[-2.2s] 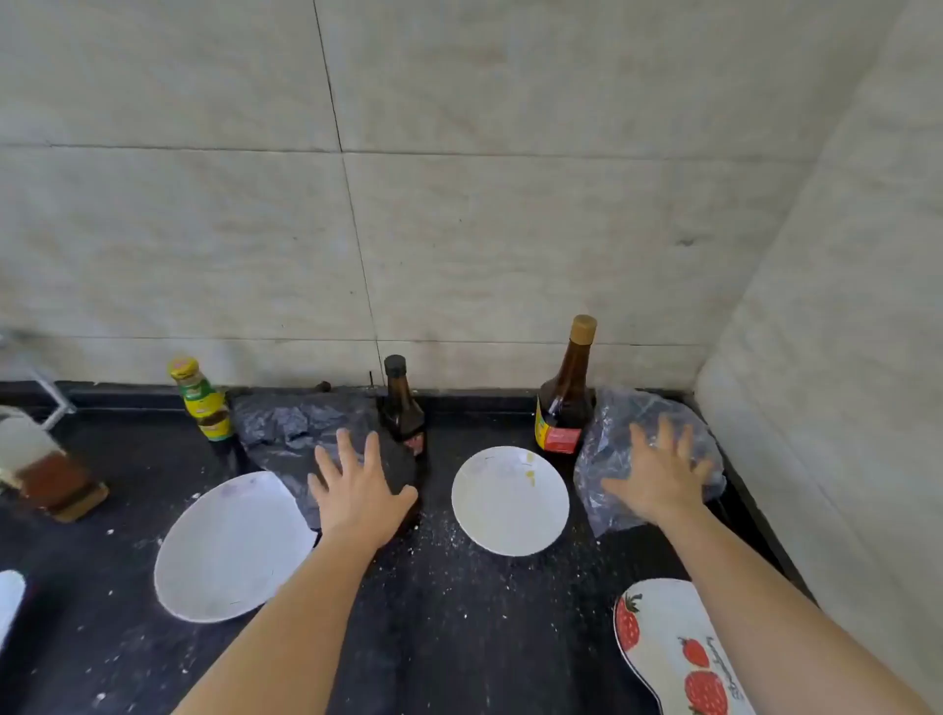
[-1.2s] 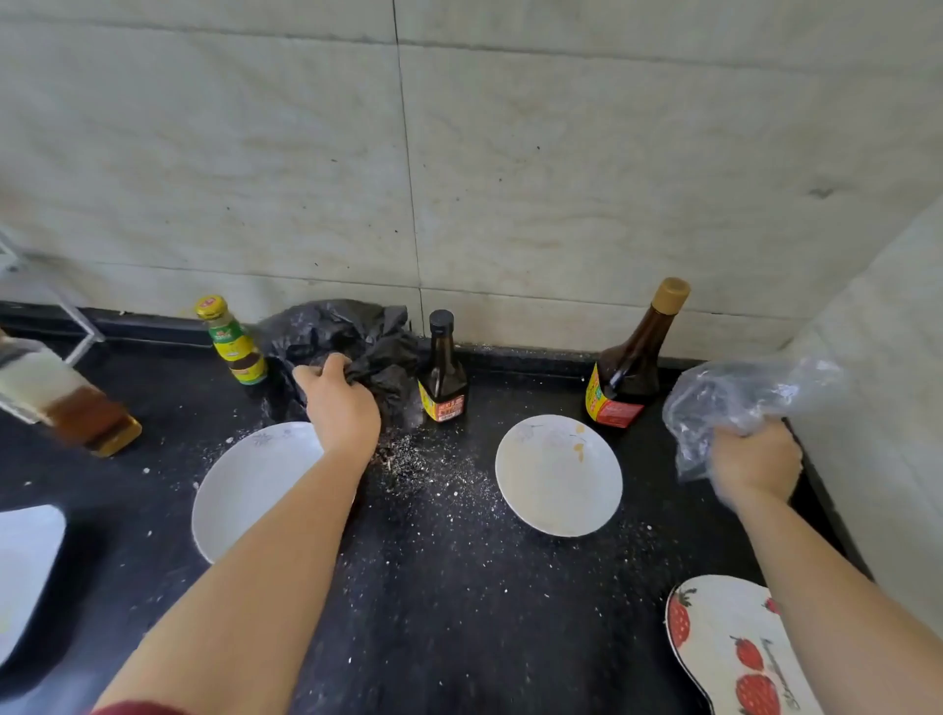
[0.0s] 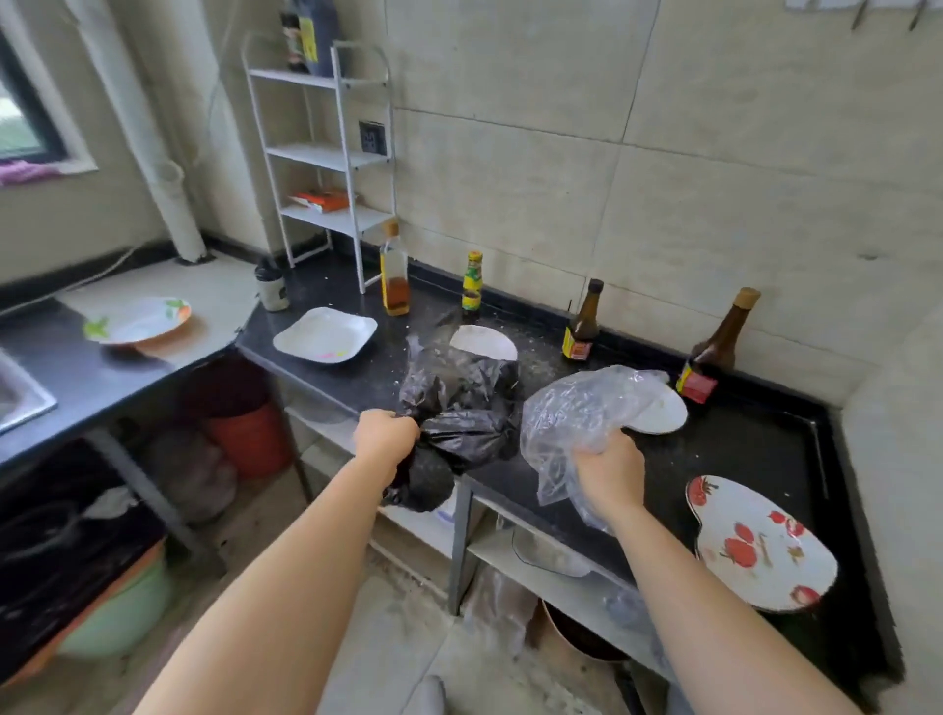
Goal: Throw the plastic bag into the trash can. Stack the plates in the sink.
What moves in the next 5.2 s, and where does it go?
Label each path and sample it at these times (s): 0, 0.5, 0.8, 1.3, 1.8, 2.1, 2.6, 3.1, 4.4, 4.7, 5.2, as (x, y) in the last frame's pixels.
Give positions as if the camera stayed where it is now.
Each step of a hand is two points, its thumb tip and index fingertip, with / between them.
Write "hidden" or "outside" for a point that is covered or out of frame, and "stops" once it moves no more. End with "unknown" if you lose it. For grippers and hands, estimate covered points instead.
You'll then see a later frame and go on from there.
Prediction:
black plastic bag: (454, 413) (103, 591) outside hidden hidden hidden outside hidden hidden hidden hidden
clear plastic bag: (582, 423) (281, 525) outside hidden hidden hidden outside outside hidden hidden hidden
left hand: (411, 434)/(413, 430) outside outside unknown
right hand: (584, 441)/(579, 446) (297, 543)/(297, 552) outside unknown

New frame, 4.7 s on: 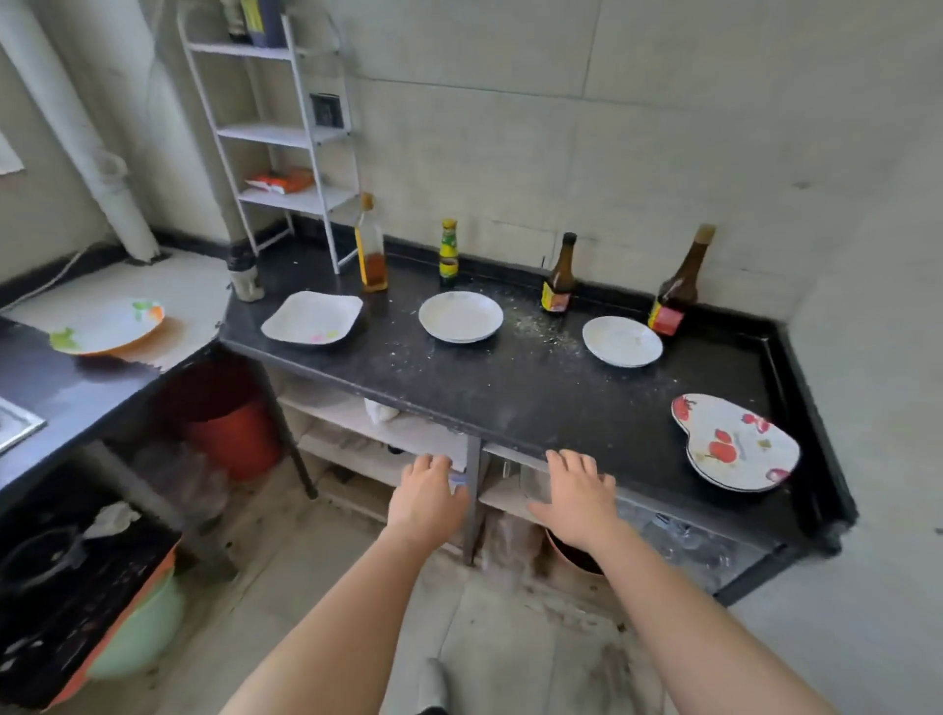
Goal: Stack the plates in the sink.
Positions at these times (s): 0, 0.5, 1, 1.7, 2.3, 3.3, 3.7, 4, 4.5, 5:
heart-shaped strawberry plate: (734, 441) (734, 441) (729, 442) (606, 388) (469, 316) (457, 314) stops
small round white plate: (622, 341) (622, 341) (622, 341) (622, 341) (622, 341) (622, 341) (622, 341) (624, 332) (594, 302) (483, 256)
left hand: (458, 481)/(445, 460) (599, 415)/(585, 407) (703, 421)/(697, 424) (577, 366)/(578, 379) (440, 312)/(442, 315) (494, 289)/(489, 294) (582, 341)/(581, 339) (599, 339)/(599, 344) (572, 315)/(567, 326) (456, 302)/(463, 305)
right hand: (526, 497)/(547, 450) (652, 430)/(681, 408) (762, 465)/(810, 460) (648, 403)/(654, 389) (505, 317)/(508, 310) (538, 304)/(547, 302) (635, 339)/(659, 340) (651, 360)/(667, 357) (626, 347)/(625, 337) (519, 305)/(520, 301)

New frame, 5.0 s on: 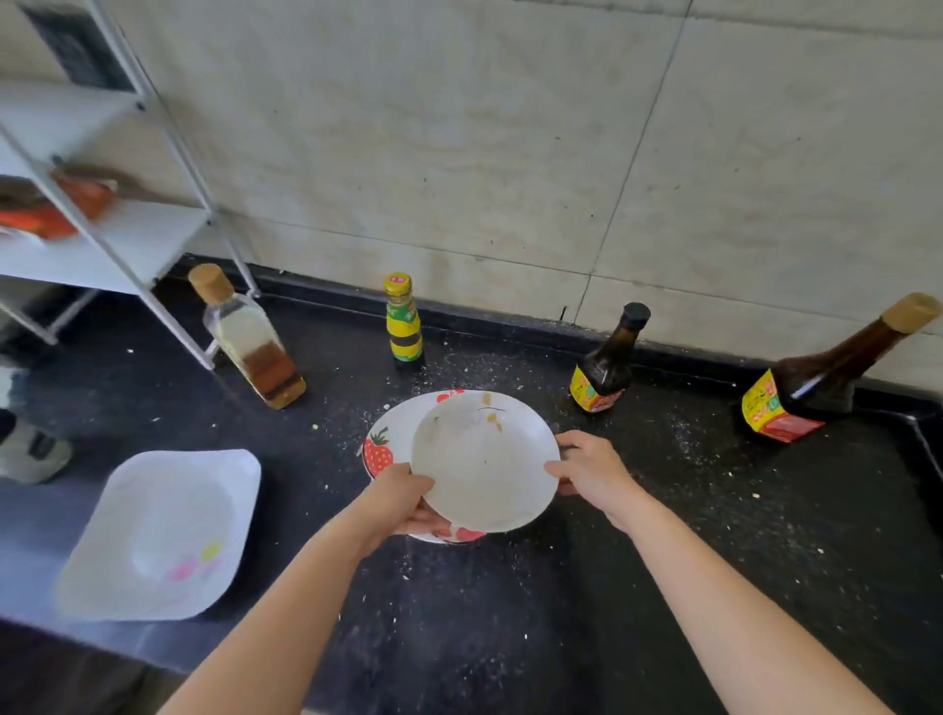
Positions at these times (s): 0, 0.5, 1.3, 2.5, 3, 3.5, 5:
small round white plate: (485, 460) (405, 433) (158, 532) (158, 532) hidden hidden hidden
square white floral plate: (162, 532) (162, 532) (162, 532) (410, 447) (469, 442) (474, 444) hidden
left hand: (427, 487)/(441, 475) (388, 467)/(388, 488) (203, 492)/(197, 472) (289, 469)/(297, 461) (375, 453)/(379, 457) (371, 451)/(381, 451) outside
right hand: (548, 469)/(545, 448) (513, 458)/(510, 445) (305, 477)/(318, 451) (446, 457)/(431, 448) (520, 446)/(520, 447) (521, 438)/(522, 433) outside

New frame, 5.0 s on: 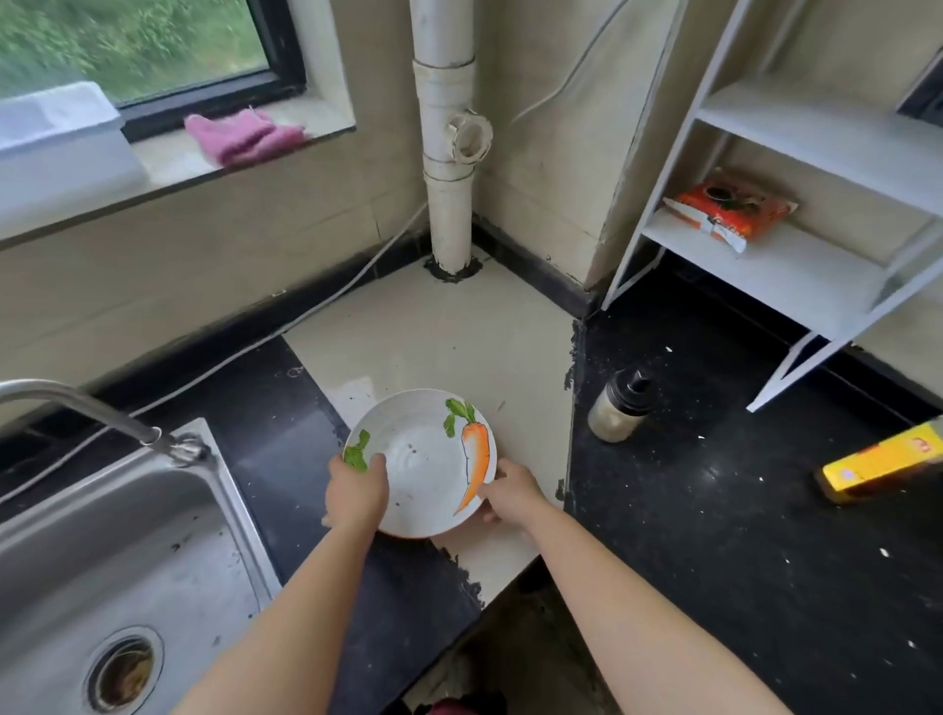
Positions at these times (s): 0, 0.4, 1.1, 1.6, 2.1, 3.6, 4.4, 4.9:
heart-shaped strawberry plate: outside outside outside outside outside outside outside (164, 712)
square white floral plate: hidden outside outside outside outside (633, 489) (71, 558) (118, 577)
carrot-patterned plate: (420, 461) (565, 509) outside outside outside (787, 663) (122, 626) (142, 628)
left hand: (373, 460)/(350, 464) (502, 479)/(496, 495) outside outside outside outside/(715, 694) outside (43, 704)/(61, 687)
right hand: (480, 485)/(473, 475) (625, 536)/(620, 514) outside outside outside (861, 665)/(836, 639) (169, 599)/(184, 593) (173, 599)/(189, 588)

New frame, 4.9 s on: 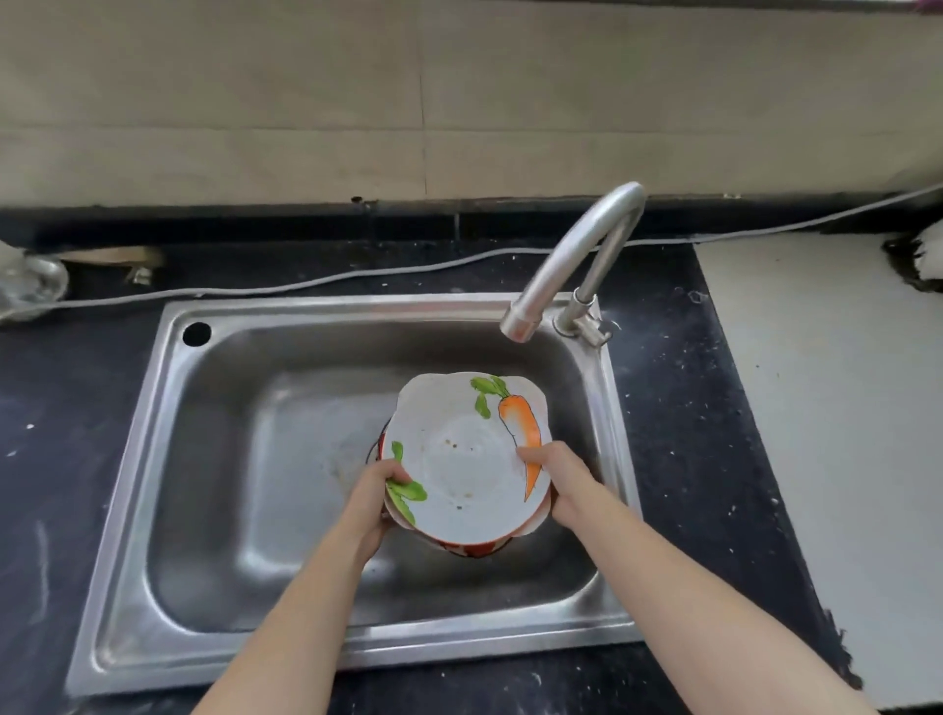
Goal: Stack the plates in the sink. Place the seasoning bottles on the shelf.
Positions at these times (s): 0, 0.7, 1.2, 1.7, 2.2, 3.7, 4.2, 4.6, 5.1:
heart-shaped strawberry plate: (471, 547) (476, 527) (452, 508) (452, 508) hidden hidden hidden hidden hidden
square white floral plate: (420, 383) (424, 375) (443, 359) (443, 359) hidden hidden hidden hidden hidden
carrot-patterned plate: (466, 458) (467, 444) (454, 426) (454, 426) hidden hidden hidden hidden hidden
left hand: (409, 483)/(418, 475) (421, 465)/(422, 452) (573, 480)/(575, 471) outside outside unknown
right hand: (512, 457)/(514, 450) (507, 439)/(522, 439) (686, 537)/(695, 496) outside outside unknown

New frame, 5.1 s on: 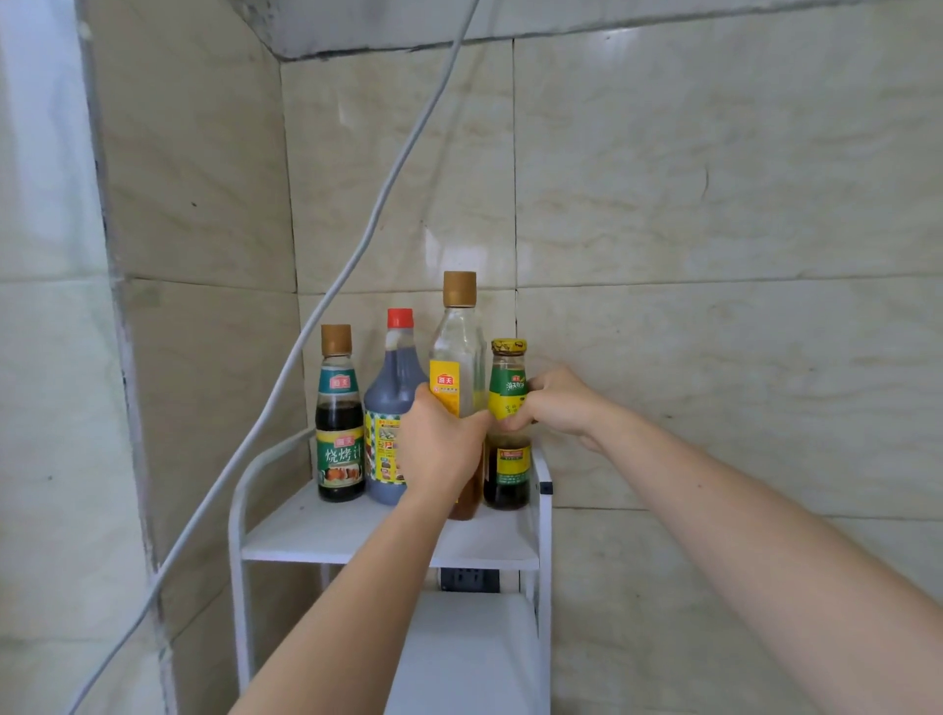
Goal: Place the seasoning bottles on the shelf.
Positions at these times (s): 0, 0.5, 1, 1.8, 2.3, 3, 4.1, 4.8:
small green and yellow bottle: (508, 423) (507, 424) (507, 423) (497, 390) stops
small dark bottle with black cap: outside outside outside outside outside outside (861, 651) (363, 443)
large dark bottle with gold cap: outside outside outside outside outside outside outside (555, 438)
left hand: (487, 414)/(456, 409) (485, 418)/(473, 415) (488, 415)/(454, 417) (541, 402)/(532, 386) outside outside outside (389, 400)/(374, 399)
right hand: (501, 432)/(499, 412) (498, 433)/(496, 412) (496, 432)/(494, 411) (597, 435)/(606, 406) outside outside outside (521, 346)/(542, 343)

